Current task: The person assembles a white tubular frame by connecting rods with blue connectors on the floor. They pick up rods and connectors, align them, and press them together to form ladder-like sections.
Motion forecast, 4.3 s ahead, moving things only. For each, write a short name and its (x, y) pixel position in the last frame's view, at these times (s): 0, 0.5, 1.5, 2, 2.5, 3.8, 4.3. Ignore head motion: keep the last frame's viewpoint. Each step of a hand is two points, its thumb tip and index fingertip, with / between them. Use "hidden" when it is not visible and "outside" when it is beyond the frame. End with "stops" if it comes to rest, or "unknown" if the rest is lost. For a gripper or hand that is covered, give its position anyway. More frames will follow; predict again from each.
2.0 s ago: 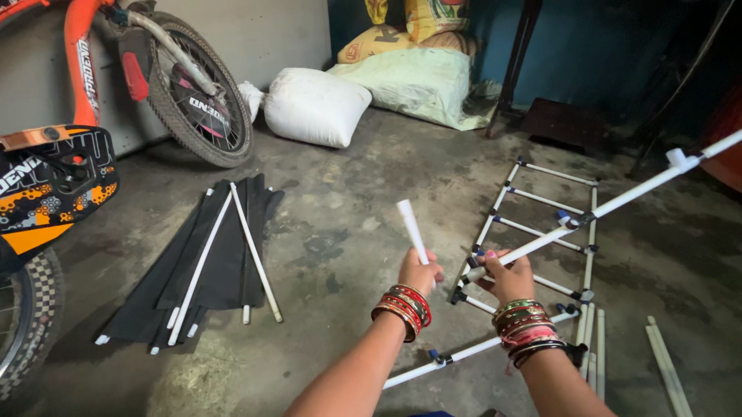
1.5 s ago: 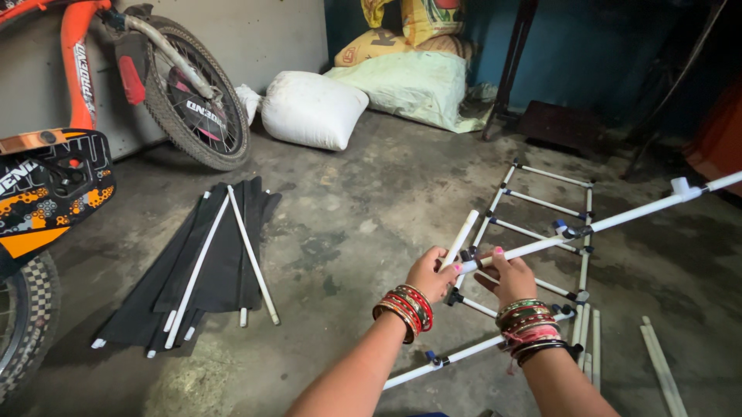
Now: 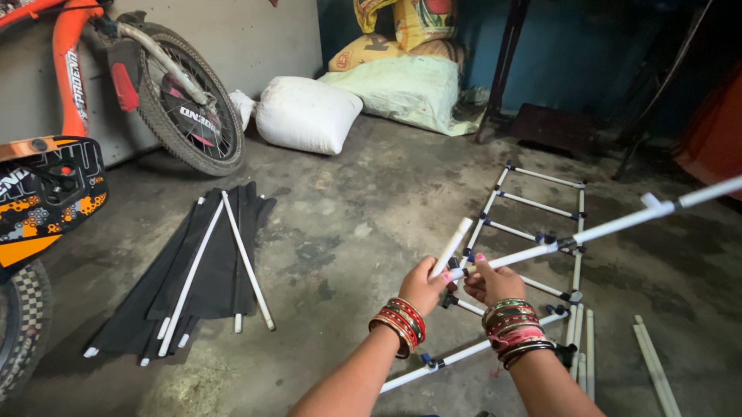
short white rod: (449, 250) (413, 245) (395, 242) (403, 240) (407, 249) (410, 258) (403, 263)
long white pole with blue connectors: (597, 233) (605, 277) (605, 275) (606, 279) (613, 288) (612, 266) (583, 280)
left hand: (447, 275)/(444, 273) (418, 256)/(426, 255) (402, 239)/(405, 240) (411, 237)/(410, 239) (417, 244)/(417, 248) (422, 251)/(424, 256) (417, 258)/(422, 263)
right hand: (482, 257)/(478, 269) (498, 263)/(496, 263) (497, 262)/(490, 266) (498, 264)/(492, 265) (507, 263)/(507, 261) (511, 258)/(504, 260) (482, 276)/(482, 279)

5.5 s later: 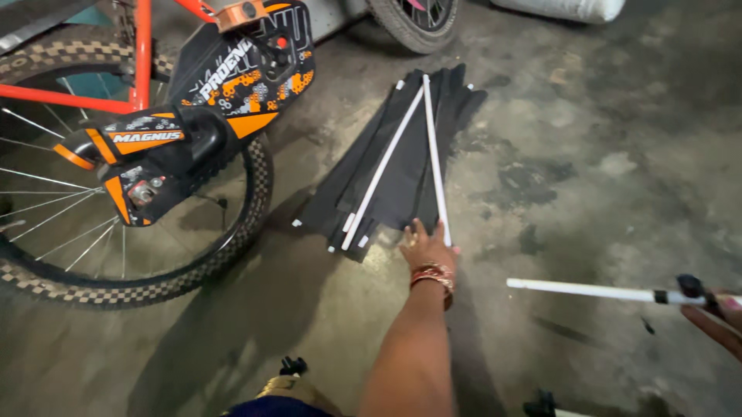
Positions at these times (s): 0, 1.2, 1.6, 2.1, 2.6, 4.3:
short white rod: (580, 290) (583, 291) (607, 294) (629, 294) (669, 325) (544, 274)
long white pole with blue connectors: (713, 301) outside outside outside outside outside
long white rod: (384, 164) (410, 146) (407, 143) (381, 139) (401, 162) (401, 162)
long white rod: (436, 160) (415, 144) (413, 149) (393, 145) (414, 170) (414, 170)
left hand: (452, 249)/(435, 220) (450, 223)/(402, 193) (419, 218)/(406, 191) (397, 214)/(383, 186) (563, 220)/(559, 181) (623, 291)/(629, 273)
right hand: (706, 302)/(710, 302) (732, 313)/(741, 309) outside outside outside outside

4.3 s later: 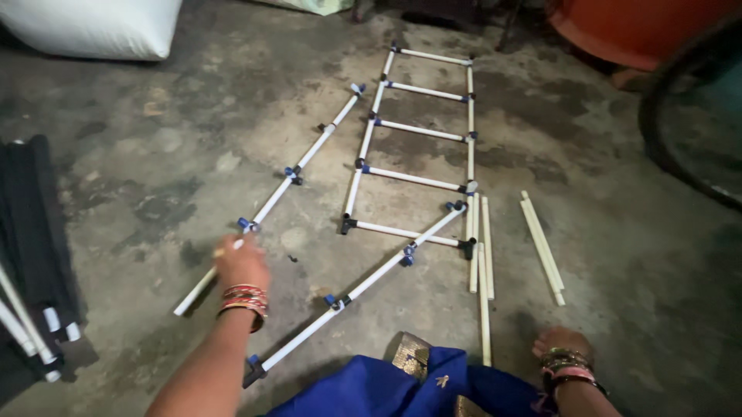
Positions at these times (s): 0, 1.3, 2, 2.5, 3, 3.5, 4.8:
short white rod: (206, 280) (202, 280) (202, 280) (202, 280) (202, 280) (209, 270) (122, 339)
long white pole with blue connectors: (299, 169) (293, 166) (293, 166) (293, 166) (293, 166) (295, 164) (248, 199)
long white pole with blue connectors: (365, 285) (269, 256) (267, 264) (263, 265) (265, 265) (277, 258) (277, 258)
long white rod: (483, 307) (464, 250) (415, 257) (411, 257) (407, 258) (409, 259) (417, 259)
left hand: (261, 252)/(256, 238) (250, 299)/(247, 282) (264, 287)/(257, 267) (189, 286)/(180, 271) (243, 296)/(232, 279) (212, 276)/(214, 264) (135, 319)/(136, 314)
right hand: (546, 326)/(550, 324) (458, 273)/(467, 263) (417, 276)/(423, 264) (412, 276)/(418, 263) (410, 276)/(415, 263) (411, 276)/(417, 263) (419, 277)/(425, 264)

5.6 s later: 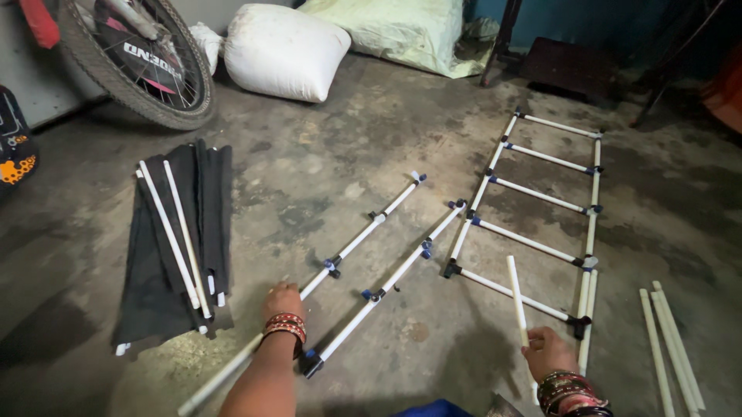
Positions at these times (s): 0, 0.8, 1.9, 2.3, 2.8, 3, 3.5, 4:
short white rod: (220, 376) (209, 369) (210, 355) (294, 342) (400, 325) (442, 332) (445, 313) (467, 350)
long white pole with blue connectors: (339, 258) (342, 257) (343, 250) (360, 188) (361, 152) (371, 169) (359, 177) (401, 177)
long white rod: (523, 328) (520, 328) (521, 335) (508, 346) (500, 330) (494, 318) stops
left hand: (302, 304)/(295, 292) (296, 300)/(294, 291) (297, 288)/(297, 282) (328, 243)/(331, 242) (376, 209)/(379, 210) (396, 220)/(399, 222) (393, 226)/(397, 227) (425, 236)/(425, 238)
right hand: (524, 348)/(532, 336) (520, 348)/(528, 335) (521, 351)/(529, 339) (528, 355)/(531, 348) (461, 302)/(457, 302) (440, 292)/(421, 303) (433, 300)/(425, 308) (448, 278)/(441, 295)

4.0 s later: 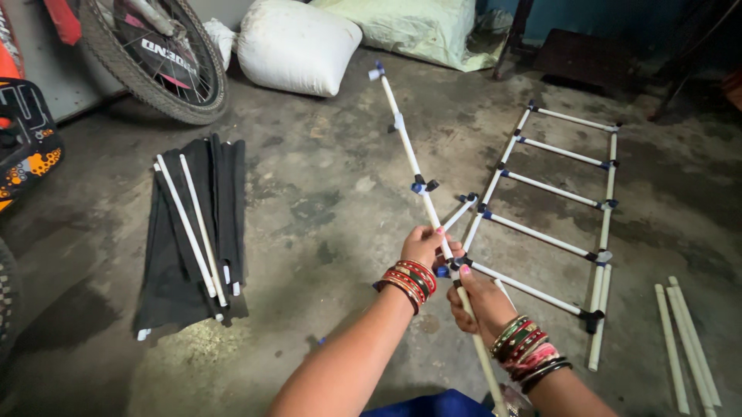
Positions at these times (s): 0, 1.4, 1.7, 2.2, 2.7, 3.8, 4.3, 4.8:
short white rod: (479, 342) (481, 296) (492, 298) (489, 322) (492, 318) (509, 321) (506, 316) (486, 332)
long white pole with blue connectors: (415, 169) (389, 185) (380, 187) (367, 211) (328, 252) stops
long white pole with blue connectors: (456, 217) (456, 217) (456, 217) (456, 217) (456, 217) (400, 279) (370, 281) (370, 272)
left hand: (438, 228)/(438, 230) (440, 230)/(430, 235) (416, 214)/(407, 224) (351, 259)/(352, 264) (274, 292)/(265, 284) (389, 298)/(392, 283) (365, 293)/(363, 279) (364, 280)/(362, 271)
right hand: (461, 270)/(454, 288) (460, 290)/(479, 282) (468, 289)/(484, 282) (511, 268)/(504, 269) (529, 273)/(519, 271) (551, 282)/(546, 285) (552, 278)/(547, 281) (529, 284)/(520, 283)

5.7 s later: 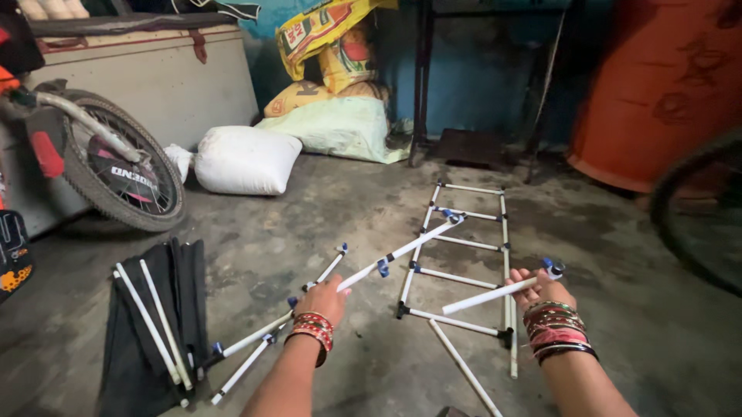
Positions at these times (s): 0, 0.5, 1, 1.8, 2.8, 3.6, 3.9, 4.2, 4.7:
short white rod: (490, 295) (506, 290) (516, 278) (524, 277) (532, 282) (554, 283) stops
long white pole with blue connectors: (342, 286) (349, 300) (353, 312) (358, 321) (357, 323) (366, 323) stops
left hand: (343, 293)/(337, 287) (355, 305)/(352, 286) (360, 314)/(361, 301) (372, 325)/(362, 317) (366, 330)/(364, 318) (377, 329)/(375, 316) (379, 327)/(378, 315) (381, 326)/(380, 314) (392, 328)/(383, 318)
right hand: (542, 273)/(532, 273) (565, 279)/(553, 277) (577, 282)/(571, 277) (586, 284)/(581, 282) (599, 280)/(595, 281) (559, 275)/(563, 273) stops

